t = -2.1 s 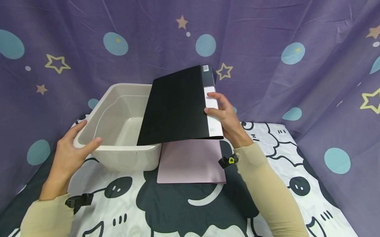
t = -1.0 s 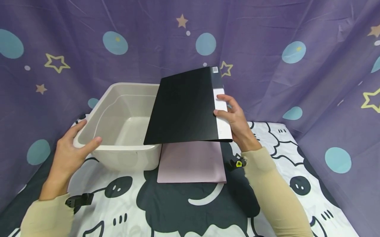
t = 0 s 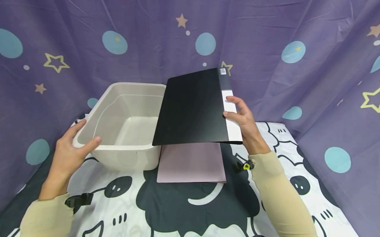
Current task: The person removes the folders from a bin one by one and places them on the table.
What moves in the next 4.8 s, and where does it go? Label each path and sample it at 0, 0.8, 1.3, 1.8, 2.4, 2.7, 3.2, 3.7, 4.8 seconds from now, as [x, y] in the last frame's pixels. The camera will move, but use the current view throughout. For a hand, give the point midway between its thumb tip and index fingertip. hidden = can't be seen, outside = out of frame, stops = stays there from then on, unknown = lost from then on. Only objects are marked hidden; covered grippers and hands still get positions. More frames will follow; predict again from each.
black folder with white label: [197, 108] [206, 110] [210, 111] [213, 113] [219, 114] [222, 116] [226, 117] [229, 119] [237, 126]
right hand: [221, 106] [231, 108] [235, 109] [239, 112] [244, 114] [247, 115] [251, 116] [254, 118] [261, 125]

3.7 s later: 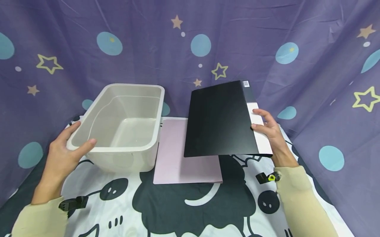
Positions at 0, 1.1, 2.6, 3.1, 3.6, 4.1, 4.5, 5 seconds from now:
black folder with white label: [225, 120] [233, 127] [248, 133] [250, 136] [251, 140] [252, 142] stops
right hand: [249, 119] [256, 125] [271, 131] [271, 133] stops

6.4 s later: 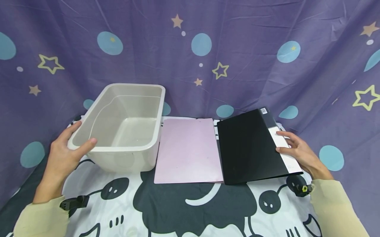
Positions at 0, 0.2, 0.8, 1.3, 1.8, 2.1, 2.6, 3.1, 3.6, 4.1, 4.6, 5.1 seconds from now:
right hand: [271, 140] [272, 141] [271, 144] [271, 146] [272, 147] [272, 148] [272, 149] [271, 150] [271, 151] stops

